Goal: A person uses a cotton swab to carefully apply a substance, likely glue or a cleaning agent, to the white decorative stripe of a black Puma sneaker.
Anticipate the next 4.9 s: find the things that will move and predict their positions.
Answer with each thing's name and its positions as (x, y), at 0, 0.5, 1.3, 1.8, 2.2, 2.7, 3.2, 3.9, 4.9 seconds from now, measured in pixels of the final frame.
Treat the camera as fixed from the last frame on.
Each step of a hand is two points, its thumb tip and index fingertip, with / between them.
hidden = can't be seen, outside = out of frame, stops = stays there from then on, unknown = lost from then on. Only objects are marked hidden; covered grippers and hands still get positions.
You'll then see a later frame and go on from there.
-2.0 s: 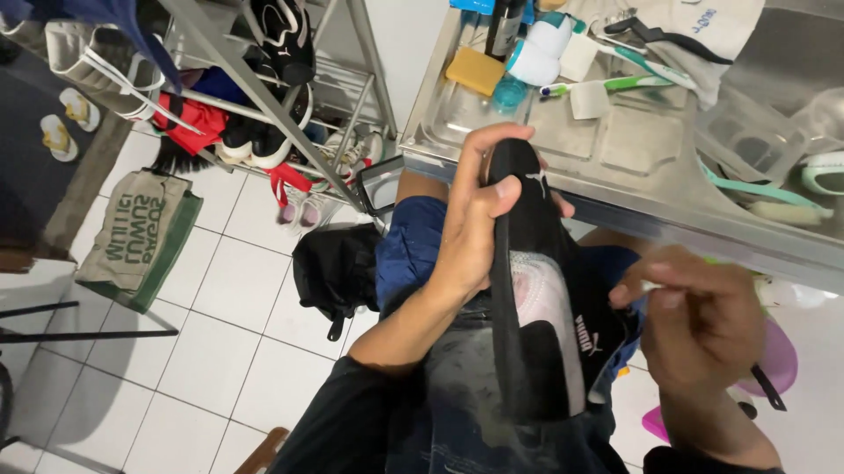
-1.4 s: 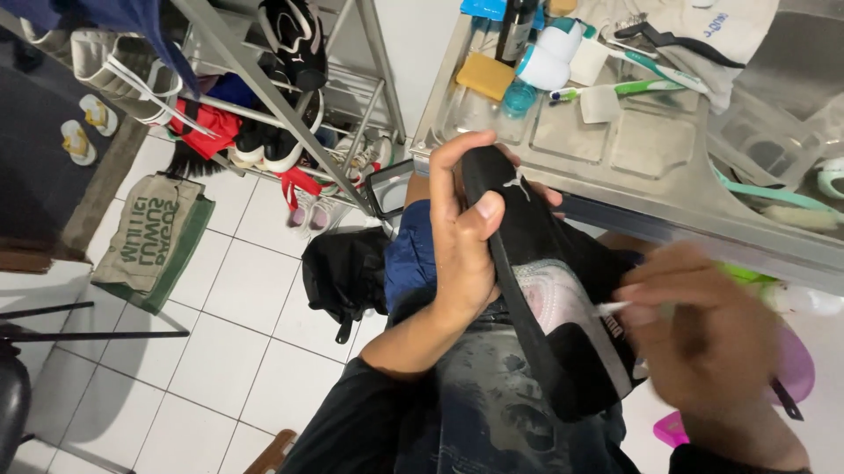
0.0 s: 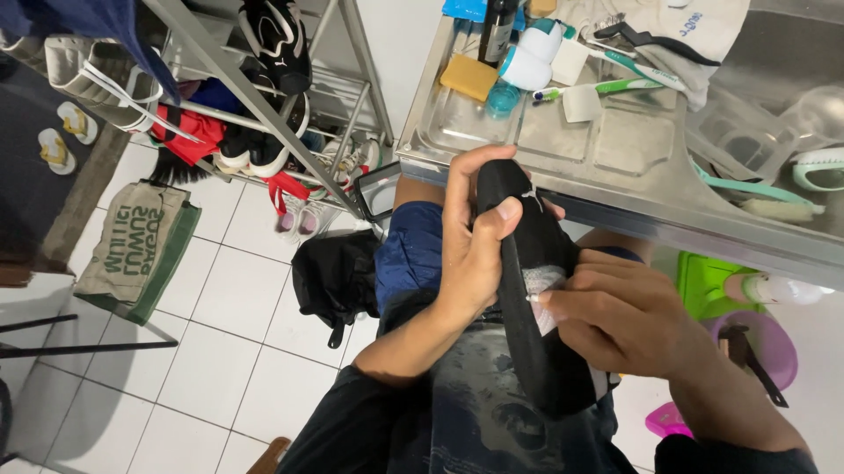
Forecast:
black Puma sneaker with white stripe: (543, 290) (548, 297) (543, 336) stops
white cotton swab: (535, 298) (604, 336) (551, 332) (549, 333) (551, 331) (550, 332) (552, 337) (551, 336) (554, 327)
left hand: (514, 200)/(513, 156) (510, 200)/(511, 153) (550, 239)/(561, 204) (568, 252)/(579, 211) (570, 252)/(578, 212) (571, 252)/(576, 211) (572, 255)/(578, 215) (571, 247)/(579, 205) (571, 249)/(576, 208)
right hand: (558, 309)/(547, 303) (615, 311)/(596, 332) (560, 336)/(563, 325) (559, 333)/(562, 330) (556, 332)/(559, 326) (559, 333)/(559, 328) (557, 335)/(565, 337) (559, 334)/(563, 331) (561, 325)/(563, 324)

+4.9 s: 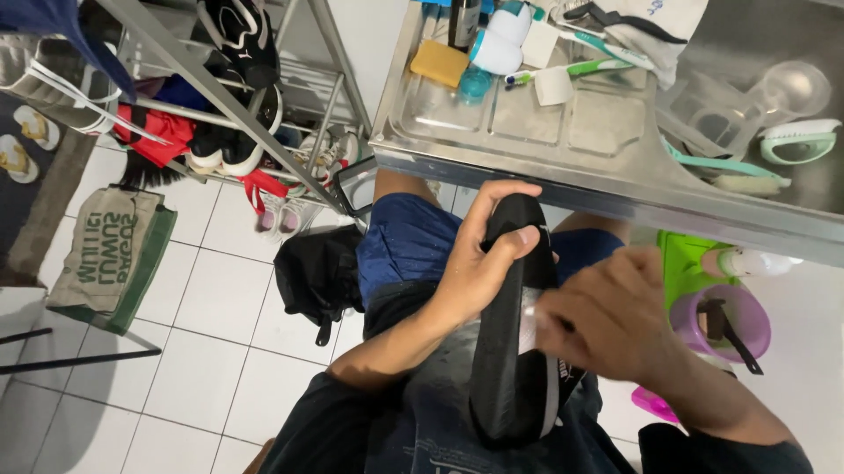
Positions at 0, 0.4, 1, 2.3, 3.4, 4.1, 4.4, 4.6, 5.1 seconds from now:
black Puma sneaker with white stripe: (520, 324) (520, 322) (528, 300) (521, 256) (530, 235) (501, 219) (502, 227) (503, 230) (505, 234)
white cotton swab: (531, 311) (530, 314) (578, 295) hidden hidden (522, 298) (519, 314) stops
left hand: (543, 231)/(547, 190) (533, 226)/(538, 187) (493, 208)/(486, 165) (323, 245)/(303, 159) (332, 239)/(319, 151) (341, 270)/(296, 189) (348, 284)/(295, 206) (355, 290)/(299, 208) (360, 296)/(299, 217)
right hand: (537, 308)/(540, 307) (534, 314)/(541, 313) (591, 293)/(596, 290) (684, 337)/(696, 286) (644, 370)/(681, 339) (538, 301)/(547, 307) (531, 319)/(541, 321) (527, 323)/(546, 324) (530, 333)/(542, 324)

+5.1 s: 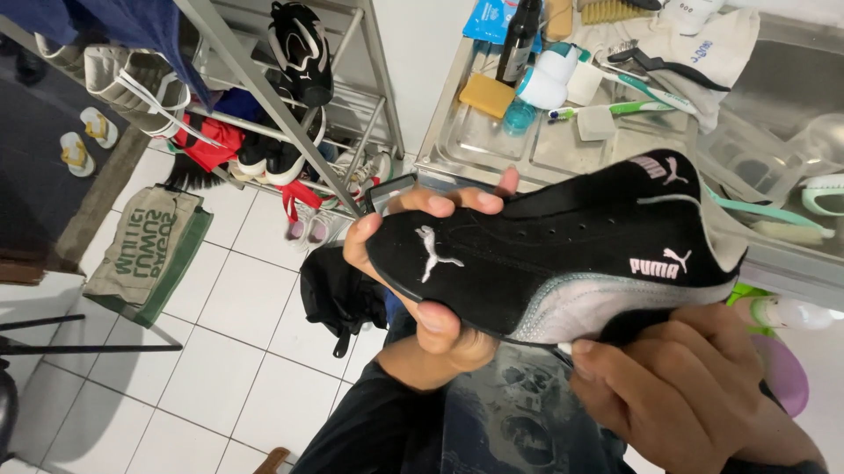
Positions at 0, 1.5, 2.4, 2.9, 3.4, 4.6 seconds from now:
black Puma sneaker with white stripe: (572, 261) (579, 267) (588, 238) (580, 259) (566, 298) (562, 358)
white cotton swab: (567, 348) (556, 346) (674, 293) (753, 362) (633, 329) (574, 320)
left hand: (430, 306)/(377, 229) (473, 315)/(408, 230) (473, 245)/(422, 186) (441, 256)/(413, 182) (493, 212)/(477, 149) (562, 241)/(579, 221)
right hand: (580, 359)/(589, 353) (565, 357)/(574, 346) (697, 298)/(687, 306) (757, 339)/(751, 355) (646, 319)/(641, 313) (580, 315)/(594, 313)

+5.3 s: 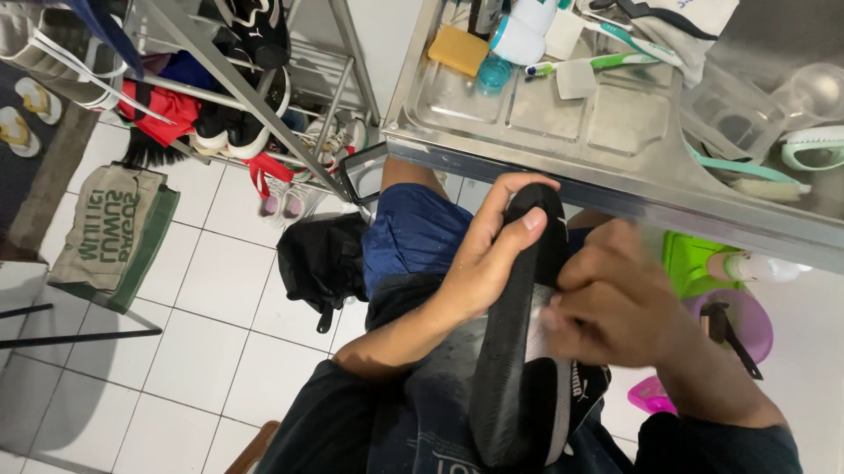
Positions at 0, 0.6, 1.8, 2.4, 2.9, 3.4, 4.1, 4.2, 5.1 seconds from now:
white cotton swab: (554, 303) (533, 322) (543, 303) (538, 312) (541, 303) (536, 315) (546, 302) (536, 323) (543, 298)
right hand: (543, 314)/(560, 311) (545, 332)/(559, 316) (539, 320)/(562, 308) (539, 309)/(555, 307) (544, 299)/(562, 300) (539, 305)/(559, 307) (545, 315)/(568, 304) (540, 325)/(564, 314) (542, 328)/(557, 307)

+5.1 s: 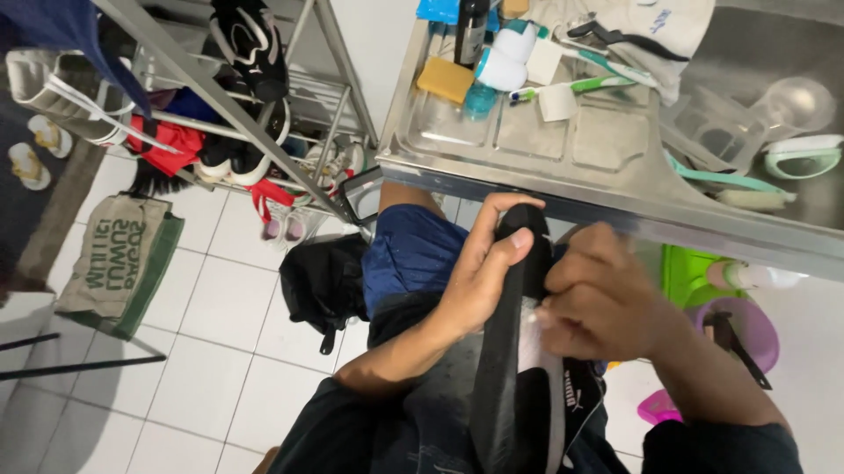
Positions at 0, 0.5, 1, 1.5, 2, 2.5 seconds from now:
black Puma sneaker with white stripe: (527, 345) (524, 347) (531, 347) (533, 349) (518, 340) (507, 309)
white cotton swab: (534, 317) (527, 332) (639, 231) (636, 217) (579, 208) (571, 169)
left hand: (524, 228)/(538, 202) (525, 230)/(538, 204) (516, 234)/(530, 208) (512, 233)/(531, 209) (486, 220)/(514, 210) (495, 193)/(515, 187)
right hand: (534, 347)/(548, 326) (529, 342)/(548, 324) (655, 224)/(629, 222) (643, 212)/(634, 215) (583, 223)/(598, 211) (578, 159)/(581, 133)

